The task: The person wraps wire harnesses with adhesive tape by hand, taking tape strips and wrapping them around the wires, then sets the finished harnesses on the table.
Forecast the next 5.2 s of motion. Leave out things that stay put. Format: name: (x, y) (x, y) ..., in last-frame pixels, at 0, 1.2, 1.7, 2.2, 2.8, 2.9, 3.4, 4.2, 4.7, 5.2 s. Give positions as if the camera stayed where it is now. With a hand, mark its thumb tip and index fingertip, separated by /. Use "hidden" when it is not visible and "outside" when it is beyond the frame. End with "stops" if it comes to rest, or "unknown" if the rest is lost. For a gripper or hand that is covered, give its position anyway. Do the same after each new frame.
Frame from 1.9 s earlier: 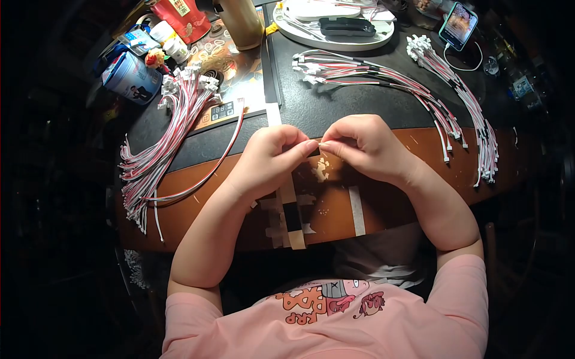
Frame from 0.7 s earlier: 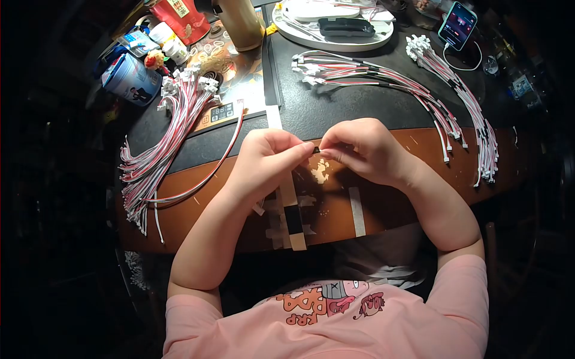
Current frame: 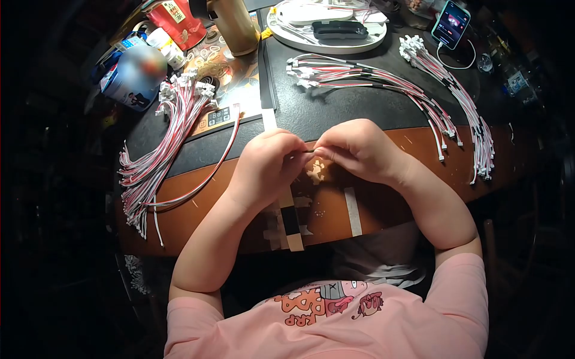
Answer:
red and white wire harness: (311, 151) (354, 214) (374, 204) (377, 201) (297, 148) (298, 151) (282, 136) (281, 131) (291, 136) (289, 136)
long black tape strip with yellow backing: (286, 196) (286, 196) (286, 196) (286, 196) (286, 196) (286, 196) (294, 190) (300, 168) (297, 173) (298, 175)
small black tape piece: (309, 151) hidden (353, 208) (354, 207) hidden hidden hidden hidden hidden hidden
small black tape piece: (289, 215) (289, 215) (289, 215) (289, 215) (289, 215) (289, 215) (289, 215) (299, 173) (295, 172) (290, 158)
small black tape piece: (291, 228) (291, 228) (291, 228) (291, 228) (291, 228) (291, 228) (291, 228) (301, 185) (299, 185) (298, 171)
left hand: (305, 159)/(304, 154) (276, 229)/(269, 221) (285, 231)/(271, 216) (275, 230)/(269, 211) (293, 163)/(292, 152) (294, 164)/(292, 158) (271, 143)/(272, 145) (273, 139)/(276, 142) (285, 140)/(290, 148) (283, 141)/(288, 149)
right hand: (323, 153)/(322, 151) (357, 216)/(373, 221) (416, 196)/(415, 196) (428, 197)/(428, 196) (311, 147)/(310, 142) (312, 151)/(309, 145) (313, 175)/(311, 167) (306, 148)/(299, 133) (301, 162)/(308, 151) (303, 162)/(301, 151)

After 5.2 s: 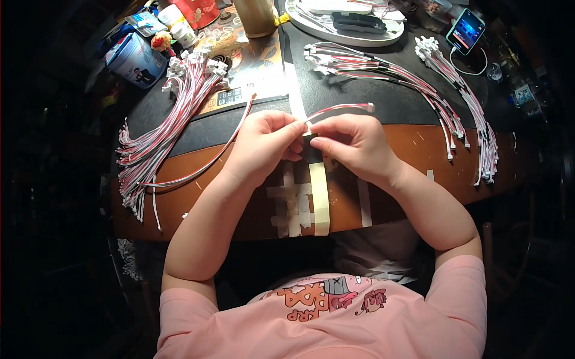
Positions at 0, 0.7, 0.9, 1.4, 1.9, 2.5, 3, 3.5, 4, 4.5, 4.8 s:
red and white wire harness: (307, 119) (303, 130) (309, 135) (312, 139) (312, 136) (318, 142) stops
long black tape strip with yellow backing: (314, 160) (303, 179) stops
small black tape piece: (310, 141) (337, 102) (316, 130) (318, 134) (316, 129) (320, 141) stops
small black tape piece: (314, 156) (308, 209) stops
left hand: (300, 124)/(305, 133) (294, 135)/(293, 139) (303, 136)/(302, 139) (304, 142)/(304, 147) (303, 142)/(305, 145) (309, 143)/(310, 143) (315, 139)/(314, 137) (311, 142)/(309, 135) stops
right hand: (319, 147)/(318, 136) (342, 111)/(342, 101) (327, 132)/(328, 108) (326, 137)/(330, 105) (335, 138)/(333, 127) (330, 142)/(329, 141) (331, 142)/(333, 147) (333, 143)/(331, 144) stops

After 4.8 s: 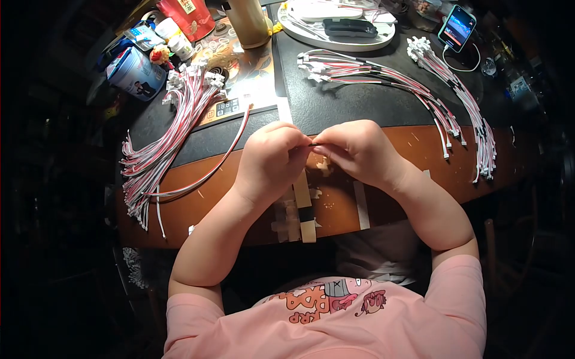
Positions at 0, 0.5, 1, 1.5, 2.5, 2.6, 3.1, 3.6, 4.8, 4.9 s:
red and white wire harness: (314, 144) (390, 85) stops
red and white wire harness: (221, 163) (221, 163) (243, 117) (240, 118) (305, 214) (320, 211) (353, 208) (357, 205) (330, 110) (328, 111)
long black tape strip with yellow backing: (302, 187) (302, 187) (302, 187) (302, 187) (302, 187) (302, 187) (302, 187) (302, 187) (312, 186) (316, 176)
small black tape piece: (305, 214) (305, 214) (305, 214) (305, 214) (305, 214) (305, 214) (305, 214) (305, 214) (313, 198) (318, 179)
left hand: (303, 150)/(304, 147) (264, 121)/(254, 108) (257, 140)/(240, 138) (239, 130)/(231, 128) (282, 221)/(279, 211) (281, 220)/(278, 212) (288, 216)/(283, 212) (303, 212)/(302, 202) (292, 131)/(295, 136) (291, 133)/(295, 137)
right hand: (325, 149)/(325, 146) (439, 96)/(440, 99) (450, 51)/(446, 42) (422, 24)/(420, 12) (316, 219)/(317, 225) (327, 213)/(327, 214) (365, 207)/(361, 204) (365, 204)/(362, 201) (314, 190)/(323, 180) (314, 171)/(324, 161)

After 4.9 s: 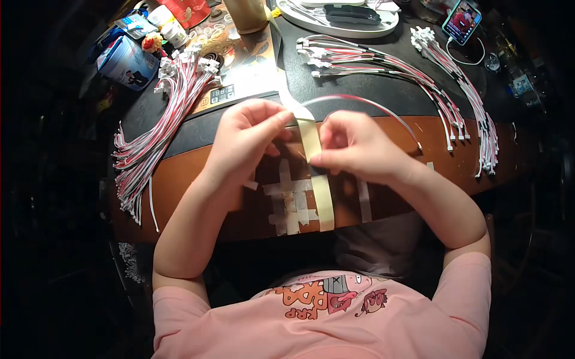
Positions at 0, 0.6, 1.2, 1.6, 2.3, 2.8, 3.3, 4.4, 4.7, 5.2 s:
red and white wire harness: (332, 97) (339, 115) (337, 110) (320, 145) (318, 145) (324, 141) (322, 144) (328, 139) (323, 139) (317, 139)
long black tape strip with yellow backing: (316, 166) (315, 160) (319, 162) (308, 182) stops
small black tape piece: (318, 169) (313, 154) (308, 148) (319, 137) (317, 138) (315, 134) (320, 145) (322, 138) (316, 141) (316, 137)
left hand: (290, 120)/(295, 124) (303, 133)/(306, 138) (300, 131)/(303, 135) (303, 146)/(303, 147) (301, 149)/(303, 153) (300, 147)/(303, 145) (304, 147)/(305, 145) (313, 141)/(312, 133) (308, 149)/(305, 142) (305, 174)/(302, 162)
right hand: (314, 161)/(325, 150) (317, 152)/(319, 142) (323, 147)/(312, 140) (330, 140)/(329, 120) (324, 144)/(327, 115) (331, 147)/(332, 142) (331, 144)/(332, 142) (331, 148)/(332, 150) (332, 142)/(332, 143) (323, 146)/(324, 146)

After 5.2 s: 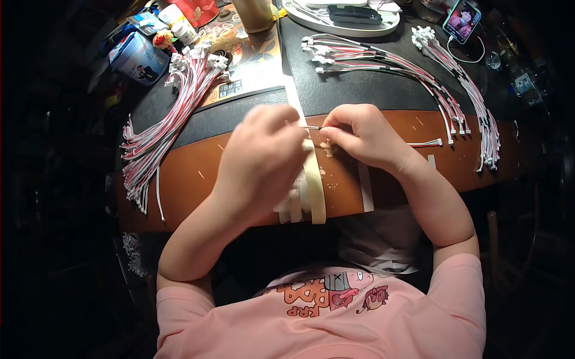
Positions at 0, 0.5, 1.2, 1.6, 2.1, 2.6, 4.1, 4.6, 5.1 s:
red and white wire harness: (321, 128) (327, 148) (303, 138) (308, 138) (311, 128) (311, 138) (317, 122) (328, 159) (326, 164)
long black tape strip with yellow backing: (313, 175) (302, 159) (317, 169) (325, 160) (325, 160) (325, 160) (325, 160) (325, 144) (318, 143)
small black tape piece: (320, 128) (326, 148) (302, 139) (307, 139) (310, 128) (309, 138) (316, 123) (327, 159) hidden
left hand: (309, 160)/(305, 148) (321, 248)/(320, 245) (338, 265)/(335, 265) (275, 96)/(258, 68) outside outside outside outside outside
right hand: (327, 136)/(327, 137) (334, 152)/(341, 154) (304, 147)/(310, 151) (309, 145)/(314, 149) (314, 133)/(319, 136) (316, 143)/(319, 146) (322, 132)/(324, 133) (336, 161)/(345, 162) (334, 169)/(343, 170)

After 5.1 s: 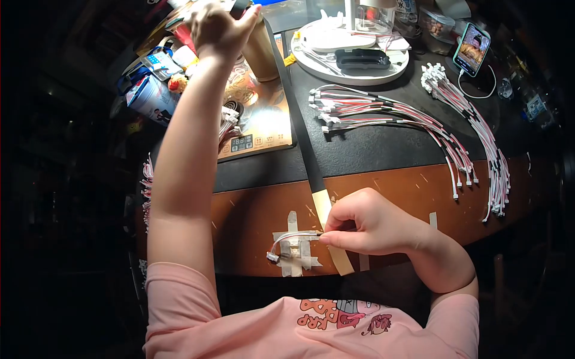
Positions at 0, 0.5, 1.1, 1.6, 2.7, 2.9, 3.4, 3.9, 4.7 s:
red and white wire harness: (322, 233) (324, 267) (323, 281) hidden (338, 284) (342, 283) (346, 182) (334, 172) (353, 167)
long black tape strip with yellow backing: (322, 202) (317, 191) (313, 188) (315, 181) (309, 180) (305, 178) (318, 183) (304, 187) (307, 191)
black tape roll: (239, 9) (211, 15) (216, 23) stops
left hand: (239, 11)/(223, 2) (221, 26)/(203, 25) (273, 50)/(254, 59) (276, 39)/(266, 42) (260, 49)/(258, 52) (245, 56)/(248, 58) (245, 59)/(246, 62) (255, 56)/(255, 58) (249, 50)/(251, 52)
right hand: (328, 239)/(337, 238) (339, 264)/(343, 260) (336, 277)/(341, 273) unknown

